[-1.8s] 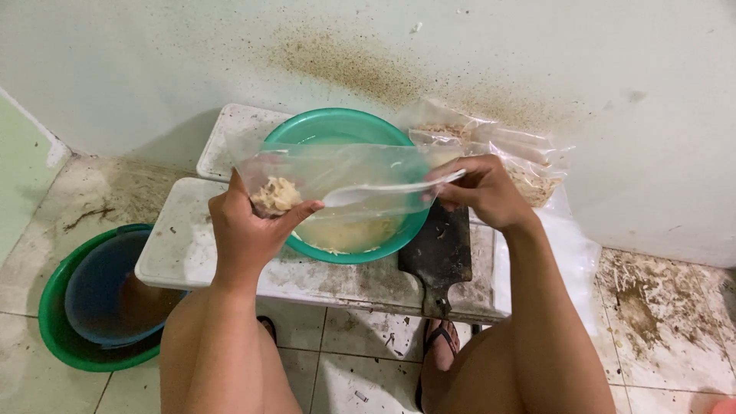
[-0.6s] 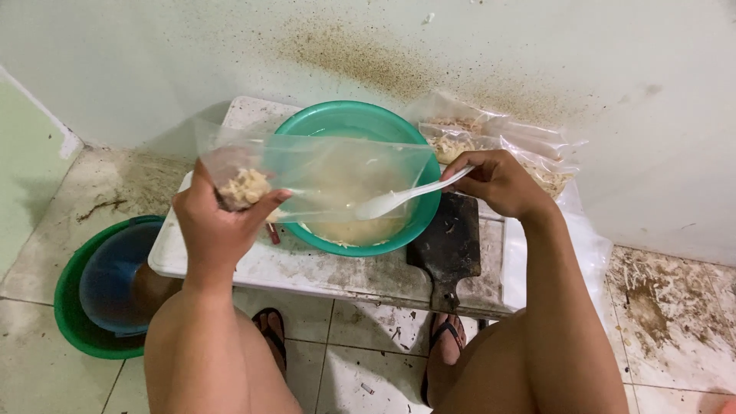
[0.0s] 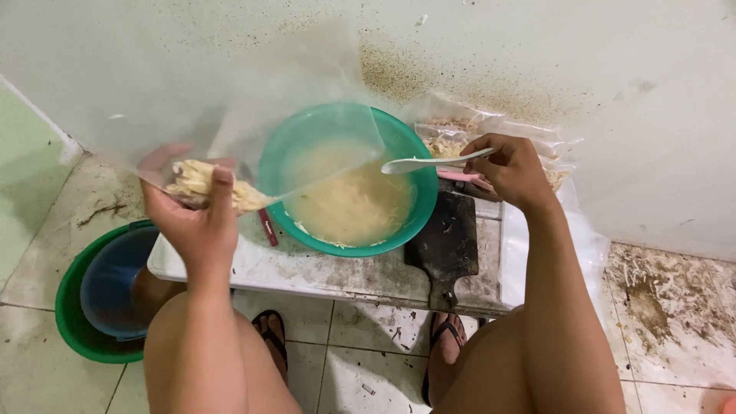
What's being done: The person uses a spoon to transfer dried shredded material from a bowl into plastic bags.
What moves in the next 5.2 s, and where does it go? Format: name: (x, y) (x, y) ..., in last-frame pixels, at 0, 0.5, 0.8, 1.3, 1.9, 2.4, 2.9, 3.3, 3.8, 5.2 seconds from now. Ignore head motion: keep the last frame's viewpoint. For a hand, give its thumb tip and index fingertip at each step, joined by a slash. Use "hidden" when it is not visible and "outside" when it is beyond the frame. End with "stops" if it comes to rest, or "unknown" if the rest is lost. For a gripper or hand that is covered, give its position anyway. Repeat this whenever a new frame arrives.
white plastic spoon: (435, 162) (415, 159) (407, 162) (403, 152) (376, 156) (350, 175) (347, 200) (354, 210) (361, 210) (409, 197)
clear plastic bag partly filled with shreds: (239, 132) (237, 132) (231, 130) (246, 151) (155, 143) (154, 136) (142, 136) (146, 136) (156, 133) (163, 137)
left hand: (226, 166)/(178, 148) (187, 176)/(232, 156) (172, 189)/(206, 167) (166, 150)/(192, 157) (192, 172)/(232, 174) (204, 184)/(234, 183) (213, 181)/(237, 174) (207, 182)/(234, 178) (206, 177)/(234, 179) (203, 172)/(234, 179)
right hand: (473, 164)/(463, 154) (435, 155)/(427, 151) (423, 160)/(417, 158) (433, 163)/(422, 149) (397, 168)/(386, 157) (365, 177)/(364, 177) (365, 194)/(363, 197) (371, 204)/(370, 204) (380, 201)/(380, 204) (427, 188)/(429, 188)

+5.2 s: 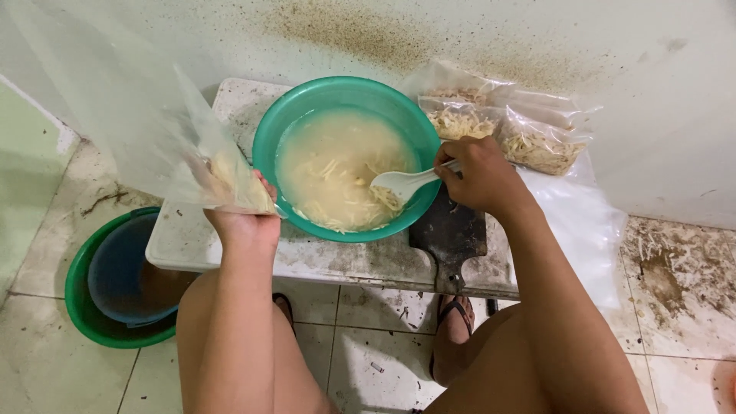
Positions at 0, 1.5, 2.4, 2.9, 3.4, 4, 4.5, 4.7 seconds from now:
white plastic spoon: (416, 179) (406, 201) (385, 180) (391, 159) (387, 176) (348, 202) (383, 156) (439, 121)
clear plastic bag partly filled with shreds: (147, 124) (154, 127) (178, 112) (184, 111) (188, 112) (189, 115) (223, 119) (244, 133)
left hand: (194, 161)/(229, 167) (187, 167)/(227, 162) (200, 167)/(225, 165) (205, 160)/(225, 160) (198, 153)/(224, 156) (191, 149)/(215, 150) (165, 141)/(202, 142) (172, 149)/(212, 160)
right hand: (435, 170)/(438, 169) (421, 190)/(432, 188) (403, 167)/(403, 167) (420, 150)/(415, 150) (422, 153)/(410, 156) (362, 176)/(353, 187) (421, 131)/(408, 134) (493, 92)/(482, 97)

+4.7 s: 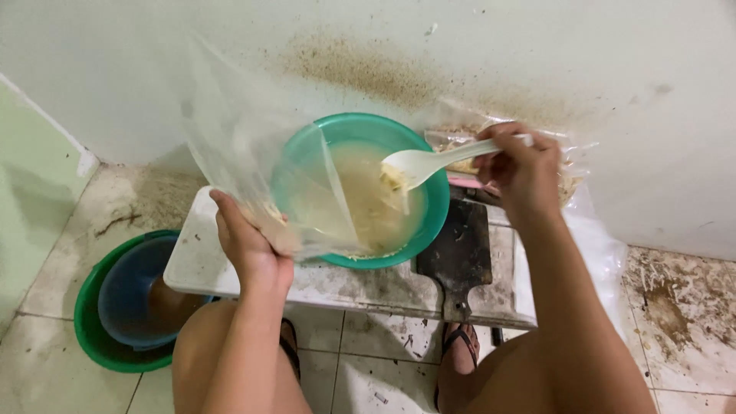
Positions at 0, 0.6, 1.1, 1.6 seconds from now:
white plastic spoon: (446, 158) (515, 100) (459, 143) (466, 180)
clear plastic bag partly filled with shreds: (270, 167) (348, 183) (391, 205) (474, 218)
left hand: (208, 181)/(238, 190) (262, 206)/(281, 209) (299, 213)/(317, 219) (357, 225)/(394, 214)
right hand: (495, 134)/(485, 137) (618, 67)/(597, 74) (519, 103)/(496, 114) (509, 160)/(482, 161)

